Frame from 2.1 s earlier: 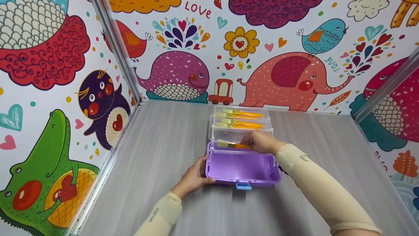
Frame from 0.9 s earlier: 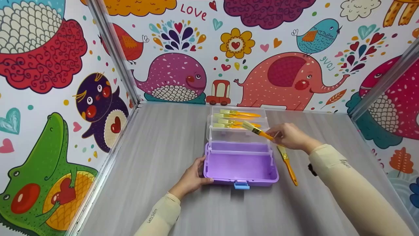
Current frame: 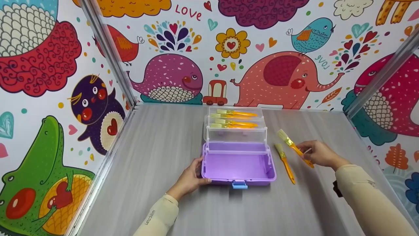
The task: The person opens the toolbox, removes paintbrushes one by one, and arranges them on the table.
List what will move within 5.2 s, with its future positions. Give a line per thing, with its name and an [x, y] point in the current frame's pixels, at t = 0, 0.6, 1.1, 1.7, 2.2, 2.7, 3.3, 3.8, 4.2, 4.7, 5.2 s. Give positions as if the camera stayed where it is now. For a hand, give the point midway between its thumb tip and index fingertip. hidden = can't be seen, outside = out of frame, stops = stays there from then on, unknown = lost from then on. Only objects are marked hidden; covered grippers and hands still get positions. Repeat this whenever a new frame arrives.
orange-handled paintbrush: [296, 149] [297, 159] [294, 161] stops
right hand: [298, 155] [299, 167] [297, 169] [294, 169] [294, 169] [294, 169] [296, 166] [298, 153] [287, 140] [270, 130] [249, 123]

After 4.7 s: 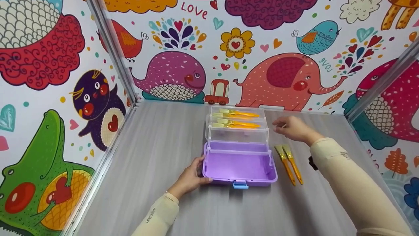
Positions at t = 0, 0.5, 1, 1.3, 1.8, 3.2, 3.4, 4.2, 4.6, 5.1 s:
orange-handled paintbrush: [234, 125] [234, 125] [234, 125] [233, 125] [233, 126] [234, 125] [234, 125] [237, 117] [249, 116] [274, 127]
right hand: [273, 131] [252, 123] [240, 126] [241, 128] [242, 129] [243, 130] [242, 130] [246, 123] [257, 124] [275, 134]

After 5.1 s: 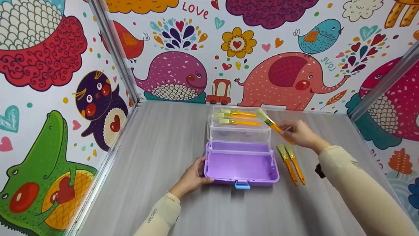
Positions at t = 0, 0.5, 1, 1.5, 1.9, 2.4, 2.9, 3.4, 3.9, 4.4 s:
orange-handled paintbrush: [276, 127] [293, 141] [306, 149] [309, 155] [309, 158] [307, 160] [305, 162] stops
right hand: [277, 134] [294, 147] [304, 155] [308, 161] [310, 165] [308, 168] stops

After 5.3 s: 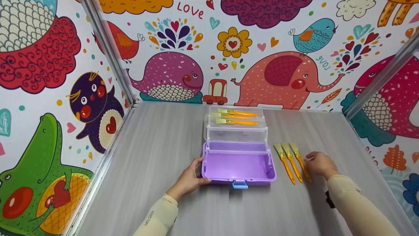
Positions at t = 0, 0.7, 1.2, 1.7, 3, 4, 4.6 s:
orange-handled paintbrush: [236, 122] [236, 122] [236, 122] [236, 122] [234, 122] [236, 118] [246, 113]
right hand: [307, 164] [293, 139] [274, 128] [250, 121] [244, 126] [245, 124] [255, 121]

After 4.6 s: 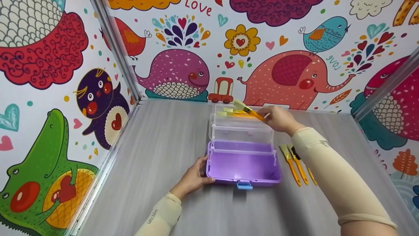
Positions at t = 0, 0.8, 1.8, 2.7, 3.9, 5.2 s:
orange-handled paintbrush: [252, 113] [278, 122] [309, 149] [317, 161] stops
right hand: [261, 121] [286, 131] [311, 157] [319, 170] [319, 172] [321, 166]

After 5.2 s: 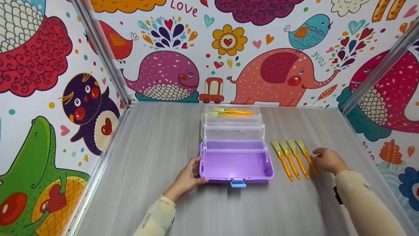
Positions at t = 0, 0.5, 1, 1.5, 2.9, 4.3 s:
orange-handled paintbrush: [227, 114] [227, 114] [227, 114] [227, 114] [226, 114] [239, 104]
right hand: [312, 160] [302, 140] [274, 121] [246, 113] [233, 117] [247, 113]

